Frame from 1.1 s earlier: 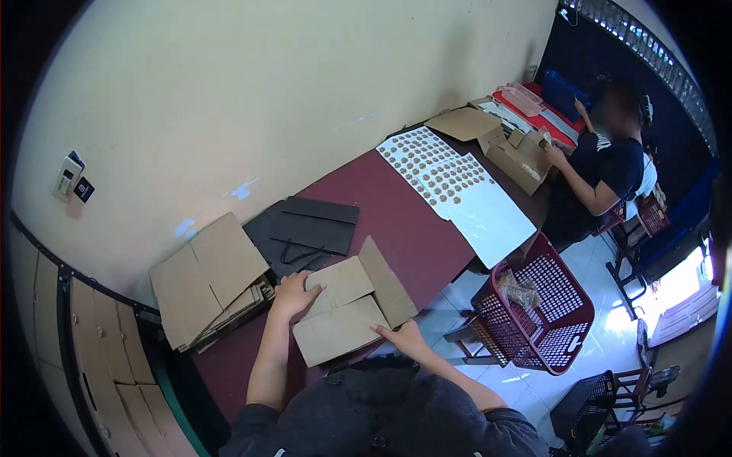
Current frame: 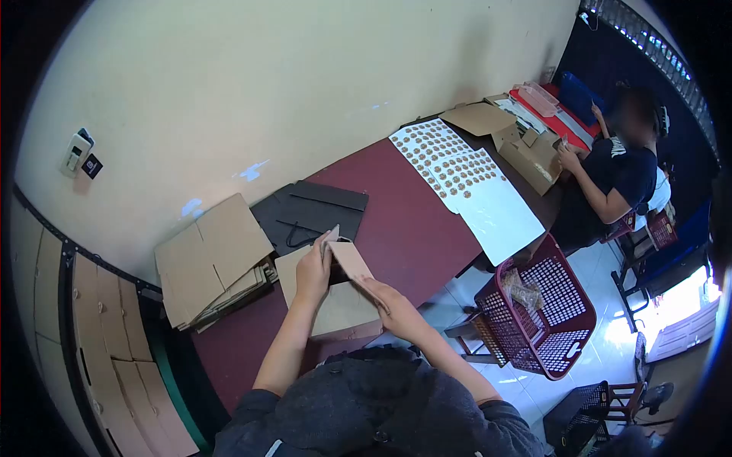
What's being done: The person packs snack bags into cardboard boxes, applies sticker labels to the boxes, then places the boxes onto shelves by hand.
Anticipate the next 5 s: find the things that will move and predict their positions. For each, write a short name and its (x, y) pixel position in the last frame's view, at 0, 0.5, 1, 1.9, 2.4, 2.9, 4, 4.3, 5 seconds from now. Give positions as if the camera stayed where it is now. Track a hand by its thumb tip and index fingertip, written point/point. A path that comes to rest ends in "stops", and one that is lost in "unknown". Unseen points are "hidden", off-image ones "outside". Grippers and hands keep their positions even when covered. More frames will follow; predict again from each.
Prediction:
brown cardboard box: (332, 295) (335, 305) (343, 306) (346, 295) (352, 282) (351, 300) (353, 297) (364, 277) (357, 278)
left hand: (330, 250)/(326, 233) (321, 275)/(322, 250) (343, 284)/(345, 254) (354, 298)/(362, 283) (300, 289)/(306, 276) (304, 284)/(311, 273) (325, 321)/(309, 294) (333, 293)/(317, 263) (352, 318)/(347, 304)
right hand: (377, 303)/(365, 277) (374, 320)/(355, 301) (366, 325)/(361, 304) (382, 277)/(399, 255) (388, 270)/(389, 260) (381, 286)/(387, 262) (389, 297)/(393, 289) (396, 276)/(401, 258) (386, 308)/(388, 301)

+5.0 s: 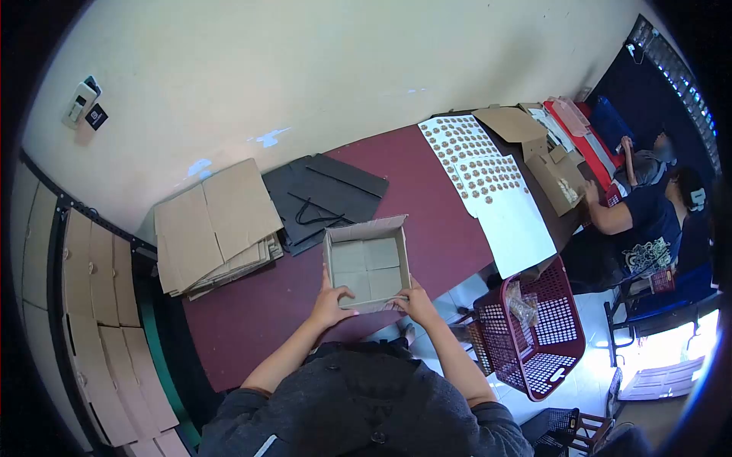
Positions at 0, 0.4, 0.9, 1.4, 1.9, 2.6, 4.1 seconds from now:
brown cardboard box: (366, 268) (374, 284) (372, 287) (370, 292) (369, 291) (371, 283) (374, 266)
left hand: (354, 310)/(351, 294) (349, 330)/(341, 323) (351, 327)/(342, 321) (353, 261)/(350, 234) (351, 252)/(353, 248) (339, 293)/(323, 262) (352, 267)/(323, 244)
right hand: (391, 304)/(393, 297) (382, 264)/(389, 250) (389, 251)/(386, 248) (388, 253)/(388, 252) (378, 254)/(388, 254) (402, 283)/(423, 257) (391, 291)/(424, 285)

